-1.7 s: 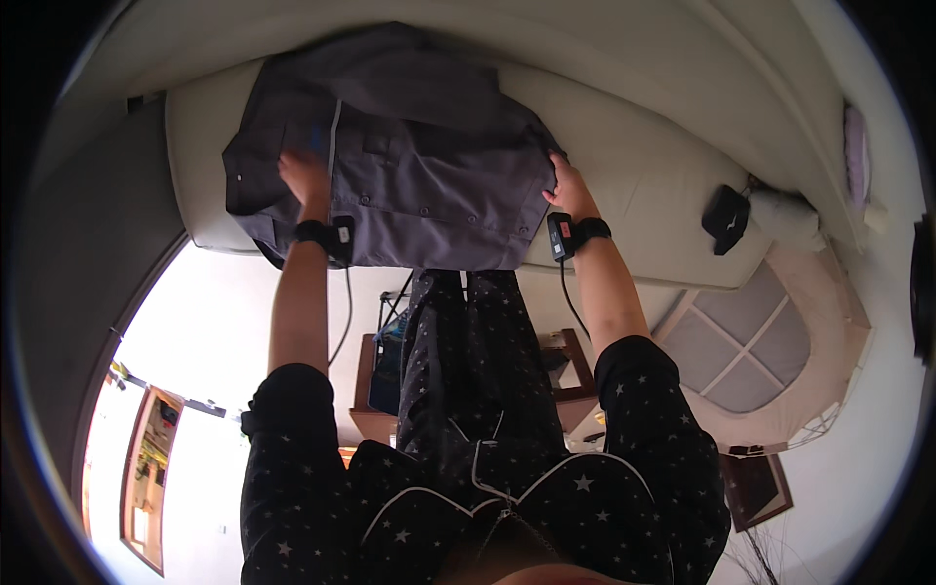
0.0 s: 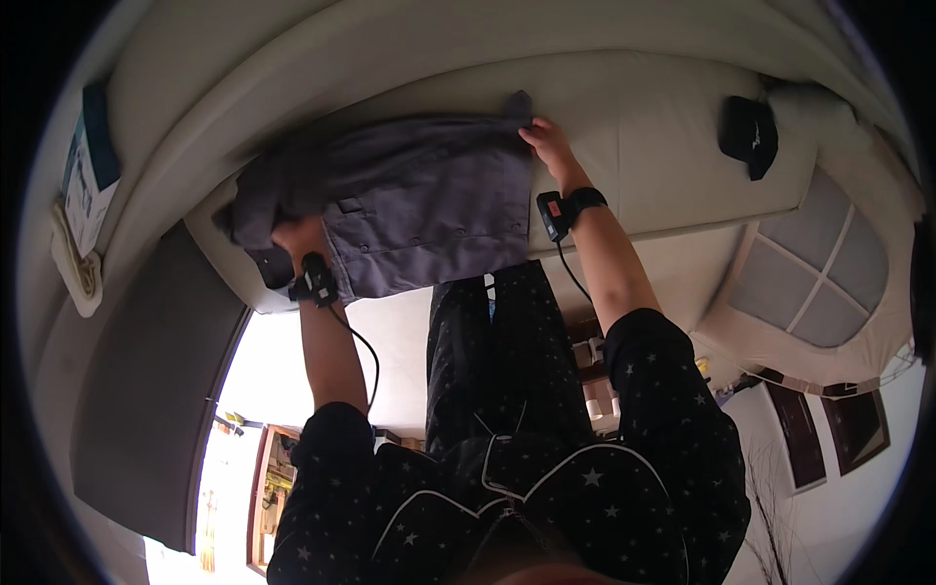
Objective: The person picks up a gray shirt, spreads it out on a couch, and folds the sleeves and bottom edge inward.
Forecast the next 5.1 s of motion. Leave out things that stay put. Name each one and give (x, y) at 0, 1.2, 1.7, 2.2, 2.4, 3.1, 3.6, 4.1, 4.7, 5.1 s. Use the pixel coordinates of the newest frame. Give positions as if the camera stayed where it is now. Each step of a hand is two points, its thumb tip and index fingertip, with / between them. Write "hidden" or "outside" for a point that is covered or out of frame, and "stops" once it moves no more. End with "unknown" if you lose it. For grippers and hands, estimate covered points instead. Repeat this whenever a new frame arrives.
gray button-up shirt: (402, 202) (394, 198) (376, 208) (382, 198) (378, 200) (344, 248) (318, 283) (321, 288) (310, 296) (320, 289)
left hand: (289, 206)/(295, 193) (313, 136)/(309, 131) (408, 158)/(402, 128) (432, 156)/(436, 125) (431, 164)/(432, 130) (276, 242)/(260, 231) (344, 320)/(335, 318) (333, 294)/(360, 278) (315, 313)/(310, 293) (341, 285)/(317, 265)
right hand: (516, 131)/(518, 130) (521, 96)/(530, 106) (456, 144)/(460, 113) (467, 140)/(467, 106) (462, 142)/(463, 104) (444, 167)/(450, 147) (353, 285)/(358, 271) (345, 336)/(342, 318) (400, 276)/(385, 258) (364, 243)/(372, 219)

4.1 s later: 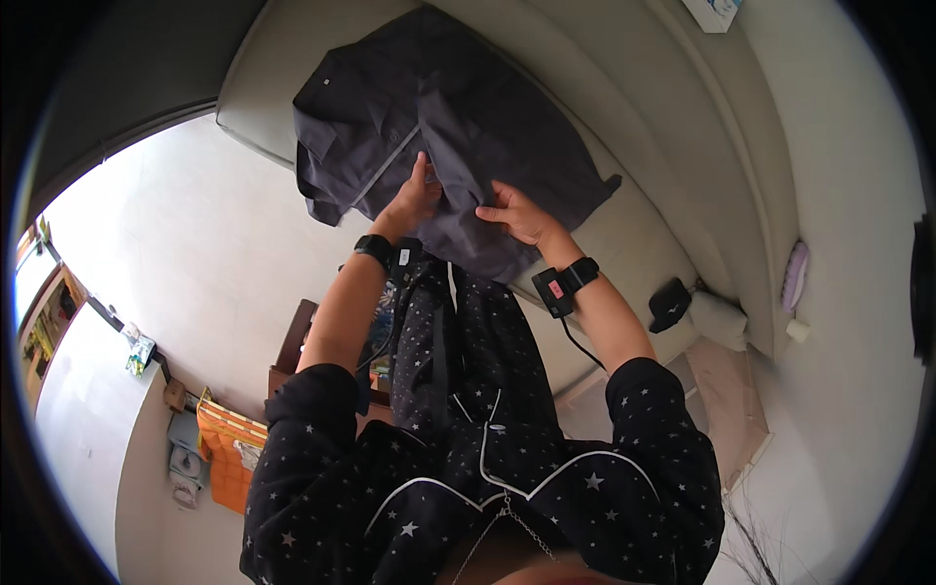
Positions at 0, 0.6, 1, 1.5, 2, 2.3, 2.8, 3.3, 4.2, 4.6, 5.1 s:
gray button-up shirt: (446, 143) (454, 141) (446, 144) (436, 147) (446, 125) (436, 116) (428, 117) (439, 119) (432, 149) (437, 166) (421, 169)
left hand: (430, 157)/(441, 168) (502, 165)/(505, 145) (515, 167)/(500, 130) (467, 140)/(475, 157) (429, 107)/(410, 105) (426, 65)/(403, 68) (408, 70)/(401, 71) (411, 97)/(406, 106) (397, 158)/(403, 160) (412, 194)/(415, 195) (411, 207)/(416, 199)
right hand: (482, 206)/(471, 187) (556, 207)/(544, 183) (563, 164)/(558, 153) (523, 157)/(528, 159) (496, 94)/(493, 113) (467, 76)/(470, 90) (484, 80)/(496, 86) (463, 106)/(466, 116) (458, 147)/(459, 152) (472, 165)/(481, 166) (437, 190)/(444, 198)

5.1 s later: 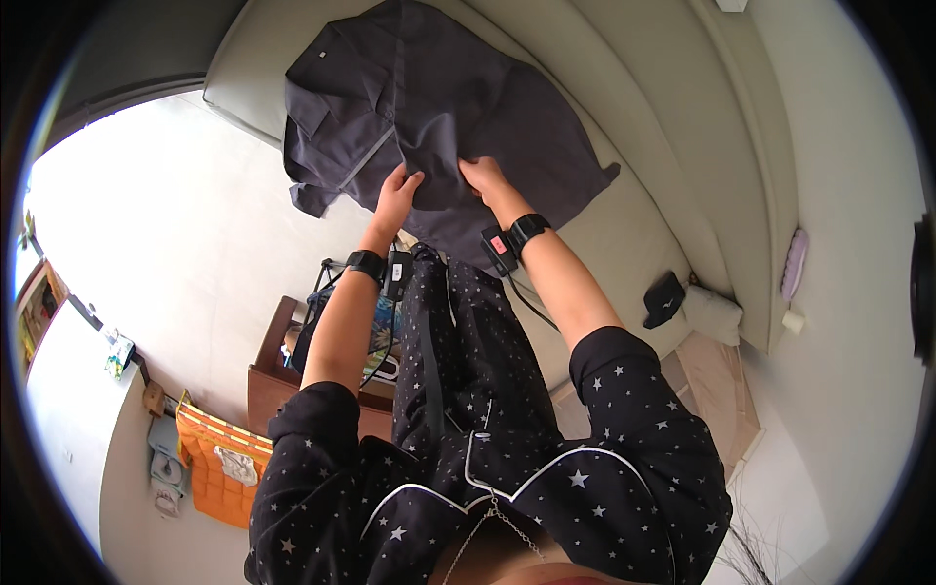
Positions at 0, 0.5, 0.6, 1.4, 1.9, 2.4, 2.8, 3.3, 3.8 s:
gray button-up shirt: (439, 132) (449, 120) (460, 118) (461, 123) (465, 135) (454, 143) (464, 124) (463, 100) (458, 80)
left hand: (427, 172)/(432, 164) (435, 153)/(448, 142) (434, 153)/(448, 140) (429, 160)/(430, 156) (427, 165)/(420, 161) (438, 218)/(434, 217) (435, 226)/(410, 208) (413, 81)/(405, 83) outside
right hand: (455, 157)/(459, 168) (473, 139)/(460, 142) (480, 143)/(464, 140) (482, 160)/(484, 165) (497, 155)/(514, 165) (480, 192)/(478, 192) (496, 192)/(507, 202) (517, 101)/(521, 108) (525, 45)/(533, 51)

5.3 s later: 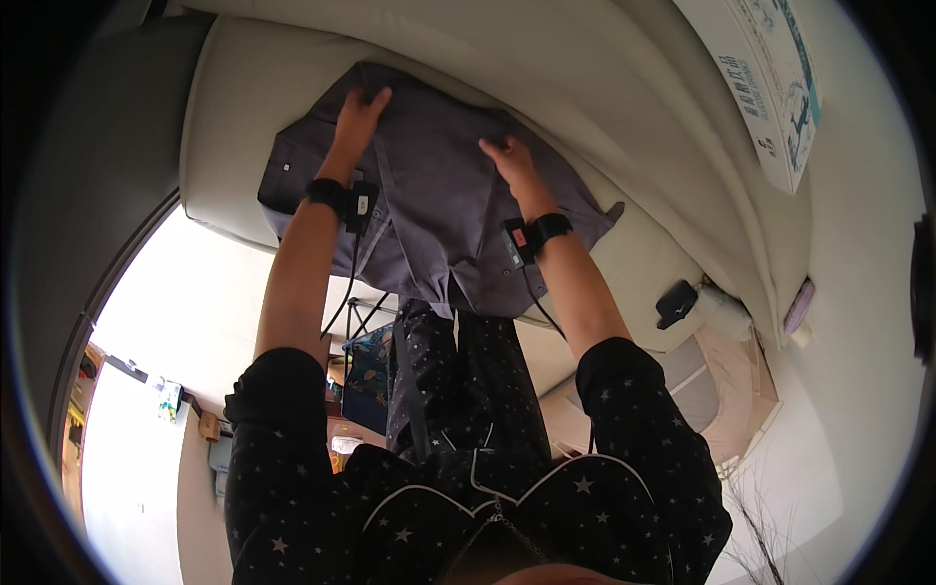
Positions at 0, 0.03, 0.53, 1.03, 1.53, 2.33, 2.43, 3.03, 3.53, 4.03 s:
gray button-up shirt: (431, 190) (433, 190) (431, 201) (438, 194) (438, 200) (452, 229) (448, 237) (429, 235) (425, 226) (438, 228)
left hand: (385, 93)/(367, 94) (389, 100)/(371, 100) (391, 146)/(366, 135) (417, 117)/(406, 80) (405, 132)/(387, 98) (418, 295)/(406, 294) (411, 296)/(394, 290) (476, 229)/(467, 207) (480, 234)/(479, 230) (487, 265)/(492, 252)
right hand: (485, 138)/(495, 144) (482, 145)/(494, 150) (468, 173)/(484, 180) (459, 168)/(470, 128) (504, 166)/(523, 137) (480, 285)/(486, 289) (483, 274)/(490, 272) (490, 183)/(485, 171) (488, 150)/(495, 155) (499, 150)/(506, 148)

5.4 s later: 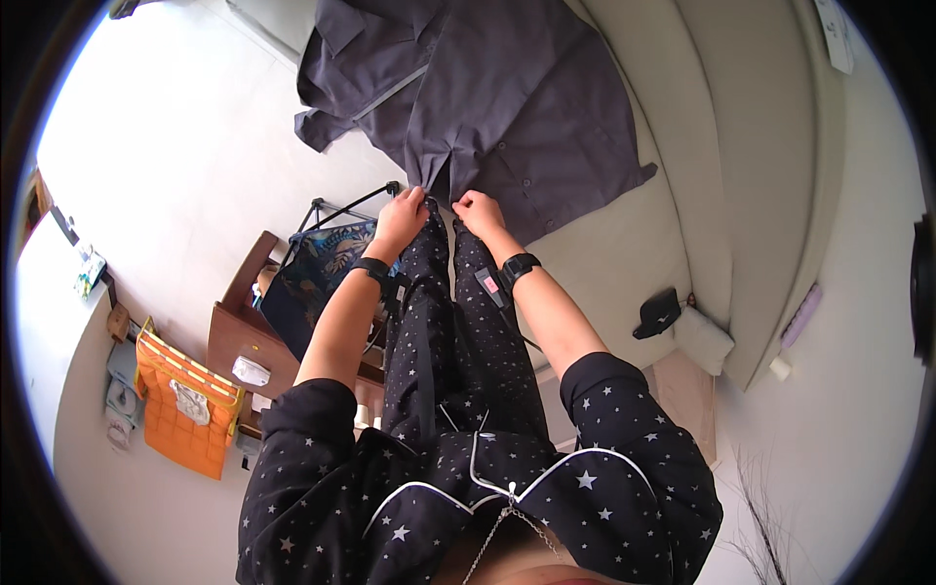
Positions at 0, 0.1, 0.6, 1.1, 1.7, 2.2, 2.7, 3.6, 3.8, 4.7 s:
gray button-up shirt: (471, 95) (469, 96) (470, 102) (457, 113) (466, 118) (467, 117) (474, 110) (476, 99) (473, 102) (472, 106)
left hand: (423, 209)/(418, 200) (424, 203)/(418, 200) (425, 219)/(416, 211) (417, 219)/(410, 210) (441, 219)/(438, 211) (443, 210)/(441, 203) (446, 202)/(445, 196) (451, 199)/(451, 193) (455, 202)/(453, 197) (447, 194)/(446, 199)
right hand: (452, 204)/(461, 207) (455, 201)/(460, 209) (461, 210)/(476, 203) (450, 219)/(450, 209) (456, 211)/(466, 213) (457, 210)/(474, 217) (462, 207)/(469, 208) (467, 201)/(482, 205) (465, 200)/(476, 202) (459, 198)/(471, 198)

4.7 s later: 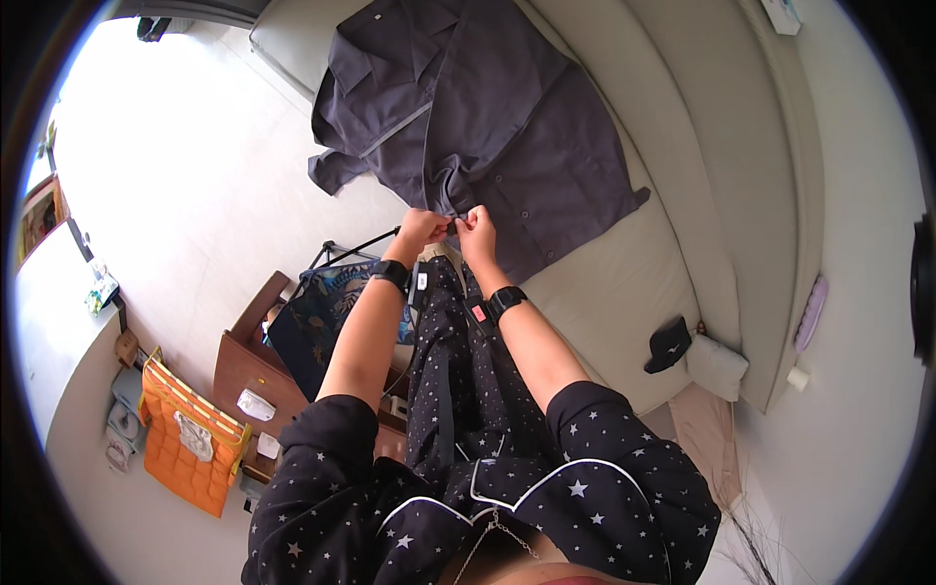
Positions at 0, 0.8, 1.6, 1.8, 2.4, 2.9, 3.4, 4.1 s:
gray button-up shirt: (472, 135) (467, 125) (460, 122) (460, 123) (460, 123) (446, 125) (453, 121) (438, 126)
left hand: (447, 214)/(445, 219) (418, 216)/(409, 214) (420, 211)/(414, 211) (390, 212)/(385, 213) (311, 151)/(295, 147) (288, 115)/(293, 118) (292, 179)/(289, 174) (270, 198)/(268, 198)
right hand: (458, 219)/(470, 218) (463, 224)/(470, 225) (460, 209)/(463, 212) (457, 211)/(460, 213) (345, 136)/(342, 130) (327, 93)/(328, 90) (335, 90)/(342, 81) (279, 193)/(274, 188)

